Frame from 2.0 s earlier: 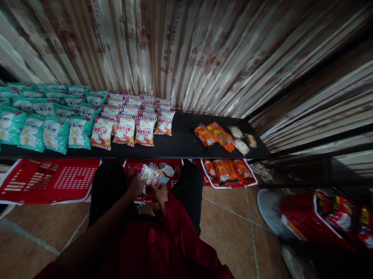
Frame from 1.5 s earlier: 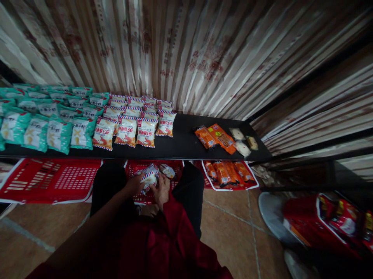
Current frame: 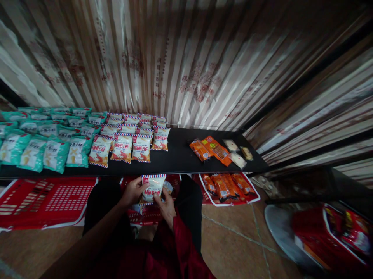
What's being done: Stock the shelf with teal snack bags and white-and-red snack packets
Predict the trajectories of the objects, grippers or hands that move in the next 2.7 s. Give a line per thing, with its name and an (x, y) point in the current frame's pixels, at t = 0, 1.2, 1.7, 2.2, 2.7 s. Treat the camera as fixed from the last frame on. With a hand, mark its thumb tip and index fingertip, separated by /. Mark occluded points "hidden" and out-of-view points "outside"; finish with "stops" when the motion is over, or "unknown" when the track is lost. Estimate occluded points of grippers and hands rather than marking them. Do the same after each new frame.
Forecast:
white-and-red snack packet: (153, 188) (157, 180) (164, 172) (169, 155) (164, 147)
left hand: (151, 186)/(150, 182) (154, 185)/(154, 180) (157, 180)/(158, 174) (160, 164)/(160, 156) (157, 166)/(159, 156)
right hand: (155, 194)/(155, 186) (162, 187)/(161, 182) (167, 179)/(167, 174) (171, 161)/(171, 159) (166, 152)/(166, 151)

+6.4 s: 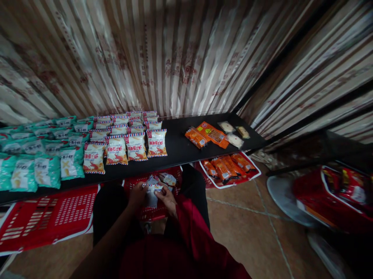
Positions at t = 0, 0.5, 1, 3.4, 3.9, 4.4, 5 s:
white-and-red snack packet: (152, 194) (153, 196) (155, 193) (151, 199) (154, 190) (158, 195) (160, 197)
left hand: (146, 186)/(147, 188) (148, 187)/(148, 188) (148, 189)/(148, 192) (155, 192)/(155, 188) (150, 189)/(151, 190) unknown

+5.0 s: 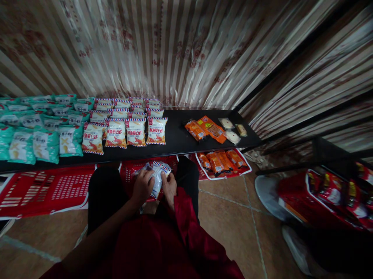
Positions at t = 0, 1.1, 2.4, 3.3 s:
white-and-red snack packet: (156, 181) (153, 177) (157, 170) (178, 138)
left hand: (152, 177)/(155, 172) (154, 186)/(151, 174) (154, 177)/(153, 171) (176, 148)/(174, 141)
right hand: (163, 172)/(163, 174) (162, 175)/(159, 173) (162, 176)/(161, 175) (183, 142)/(181, 142)

